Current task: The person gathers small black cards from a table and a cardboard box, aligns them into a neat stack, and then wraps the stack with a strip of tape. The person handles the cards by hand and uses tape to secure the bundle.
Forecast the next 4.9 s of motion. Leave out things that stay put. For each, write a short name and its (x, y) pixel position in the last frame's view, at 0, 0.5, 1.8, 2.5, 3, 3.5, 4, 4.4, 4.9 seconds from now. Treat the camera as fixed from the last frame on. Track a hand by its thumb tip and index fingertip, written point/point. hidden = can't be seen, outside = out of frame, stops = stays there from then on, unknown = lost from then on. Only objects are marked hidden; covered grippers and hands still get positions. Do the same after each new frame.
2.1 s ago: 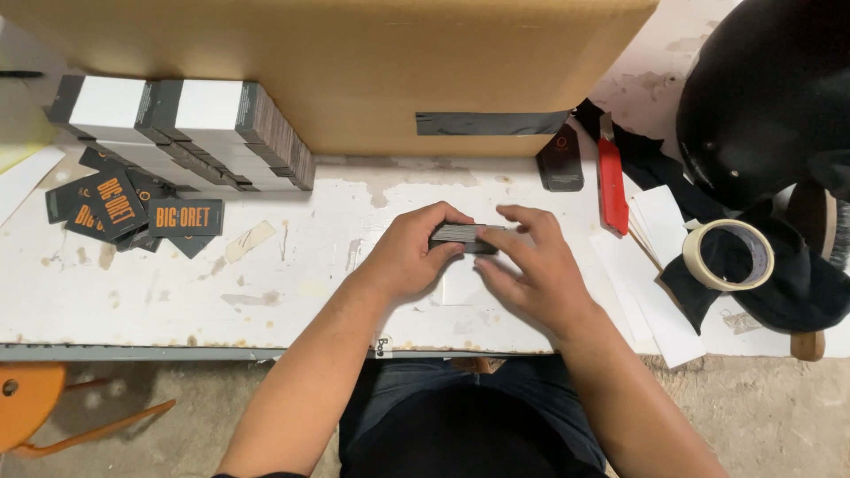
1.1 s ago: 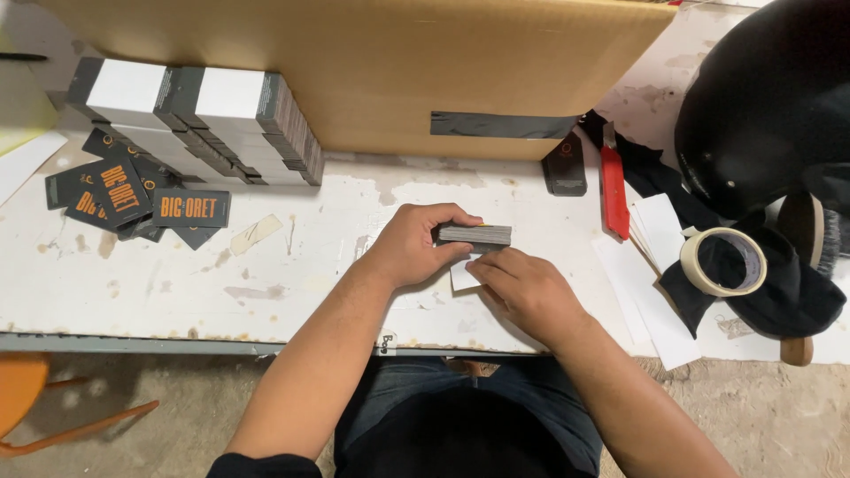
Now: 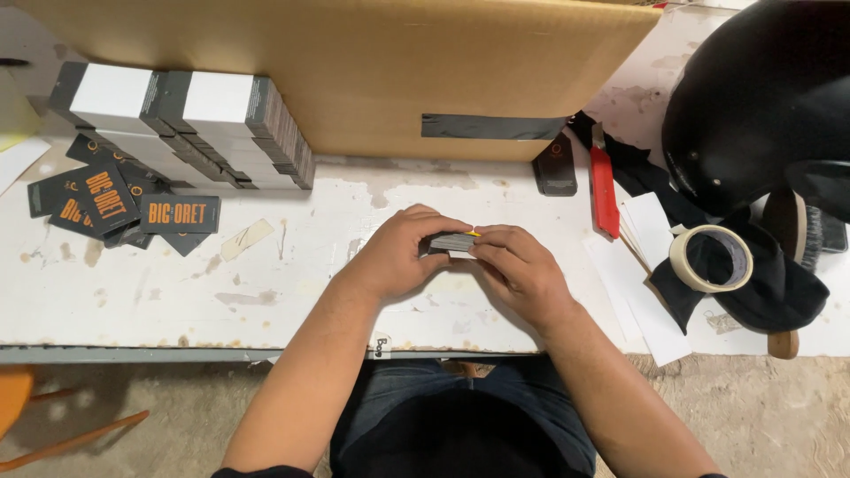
stack of black cards: (462, 243) (464, 248) (461, 244) (461, 215) (453, 187) (467, 207) (477, 228) (479, 232) (477, 241)
white and yellow paper strip: (465, 250) (462, 251) (465, 246) (476, 259) (496, 246) (489, 252) (475, 262) (482, 257) (482, 251)
left hand: (453, 258)/(467, 231) (448, 260)/(468, 237) (452, 265)/(463, 235) (439, 233)/(438, 193) (434, 212)/(425, 179) (447, 226)/(441, 190) (457, 242)/(465, 213) (455, 242)/(475, 233) (467, 262)/(475, 241)
right hand: (472, 253)/(468, 251) (465, 256)/(474, 242) (472, 242)/(480, 238) (477, 240)/(491, 208) (488, 239)/(499, 231) (503, 264)/(503, 227) (483, 251)/(488, 210) (485, 247)/(486, 212) (486, 239)/(483, 219)

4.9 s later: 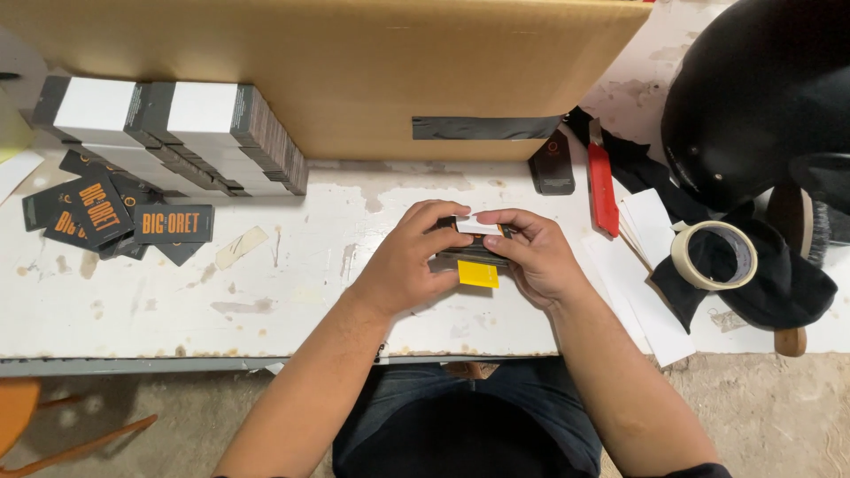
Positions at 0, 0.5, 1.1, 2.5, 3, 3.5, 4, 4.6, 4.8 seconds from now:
stack of black cards: (473, 244) (469, 246) (461, 255) (466, 246) (473, 238) (475, 233) (467, 233) (456, 241) (458, 239)
white and yellow paper strip: (478, 255) (480, 244) (470, 249) (465, 246) (465, 239) (478, 245) (465, 241) (454, 235) (458, 234)
left hand: (463, 267)/(471, 245) (467, 249)/(470, 240) (457, 262)/(458, 264) (454, 259)/(465, 241) (450, 261)/(467, 228) (463, 261)/(465, 232) (458, 256)/(451, 228) (448, 249)/(452, 229) (449, 247)/(453, 233)
right hand: (482, 242)/(479, 222) (483, 240)/(479, 221) (463, 270)/(466, 248) (465, 257)/(481, 214) (474, 256)/(495, 195) (475, 249)/(507, 174) (470, 259)/(480, 218) (459, 258)/(460, 206) (457, 254)/(463, 203)

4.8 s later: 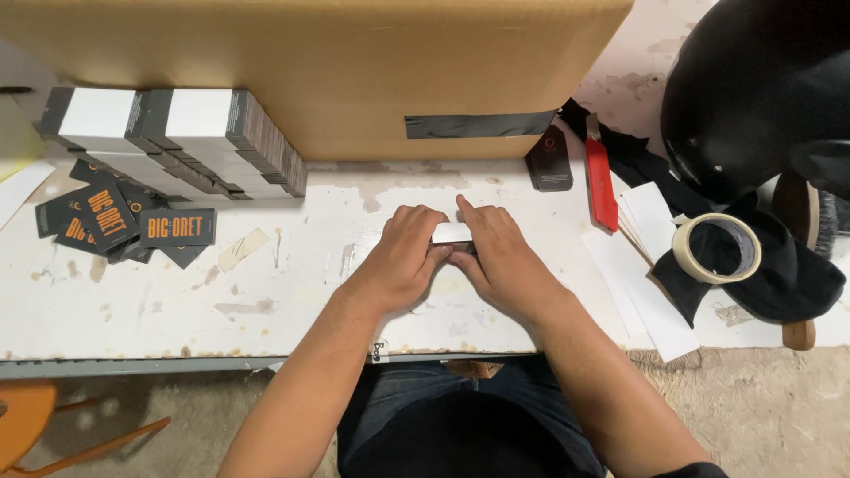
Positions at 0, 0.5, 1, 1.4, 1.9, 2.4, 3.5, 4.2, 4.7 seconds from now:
white and yellow paper strip: (453, 232) (451, 233) (451, 229) (455, 233) (452, 228) (453, 229) (451, 240) (452, 251) (446, 245)
left hand: (443, 246)/(448, 232) (447, 246)/(446, 231) (446, 245)/(449, 220) (445, 246)/(452, 226) (445, 240)/(450, 220) (442, 234)/(451, 222) (434, 229)/(453, 230) (449, 239)/(458, 227) (426, 213)/(426, 215)
right hand: (452, 253)/(457, 202) (454, 248)/(450, 221) (456, 250)/(456, 212) (472, 253)/(486, 202) (465, 245)/(474, 205) (460, 247)/(470, 214) (458, 248)/(458, 226) (460, 241)/(460, 228) (457, 238)/(460, 224)

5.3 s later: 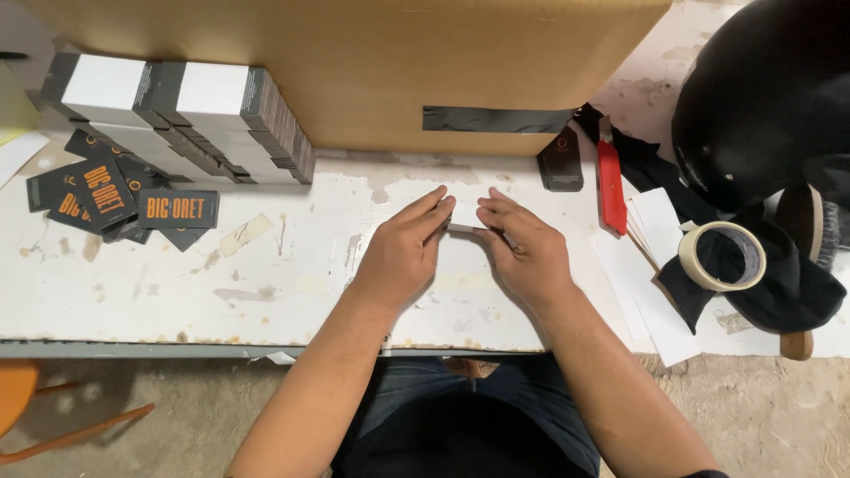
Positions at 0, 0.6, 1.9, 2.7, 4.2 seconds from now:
stack of black cards: (464, 231) (467, 234) (469, 244) (468, 243) (471, 250)
white and yellow paper strip: (464, 228) (467, 231) (469, 244) (466, 243) (477, 248)
left hand: (435, 226)/(454, 202) (448, 228)/(463, 215) (464, 220)/(476, 221) (463, 231)/(466, 221) (471, 235)/(477, 241)
right hand: (481, 228)/(480, 214) (480, 228)/(479, 216) (476, 231)/(478, 226) (468, 246)/(478, 228) (473, 229)/(472, 219)

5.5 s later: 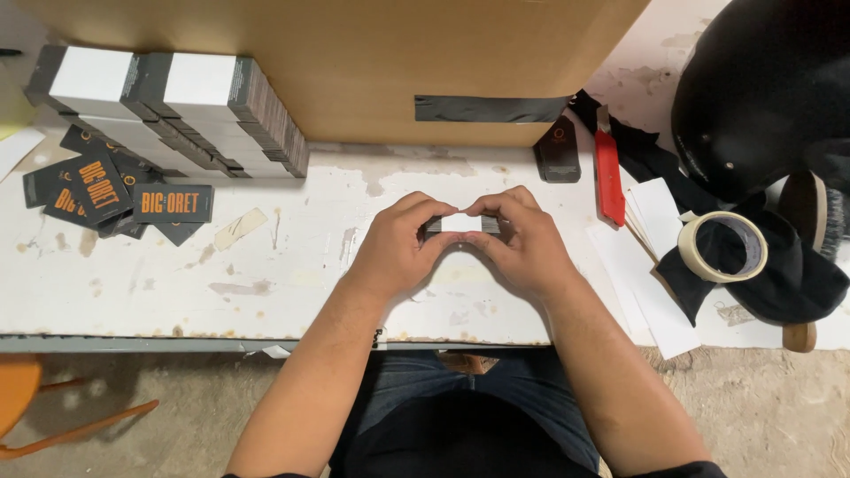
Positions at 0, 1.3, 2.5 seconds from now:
left hand: (459, 232)/(456, 213) (451, 236)/(456, 222) (443, 218)/(448, 213)
right hand: (466, 236)/(472, 216) (466, 254)/(506, 200) (460, 244)/(479, 201)

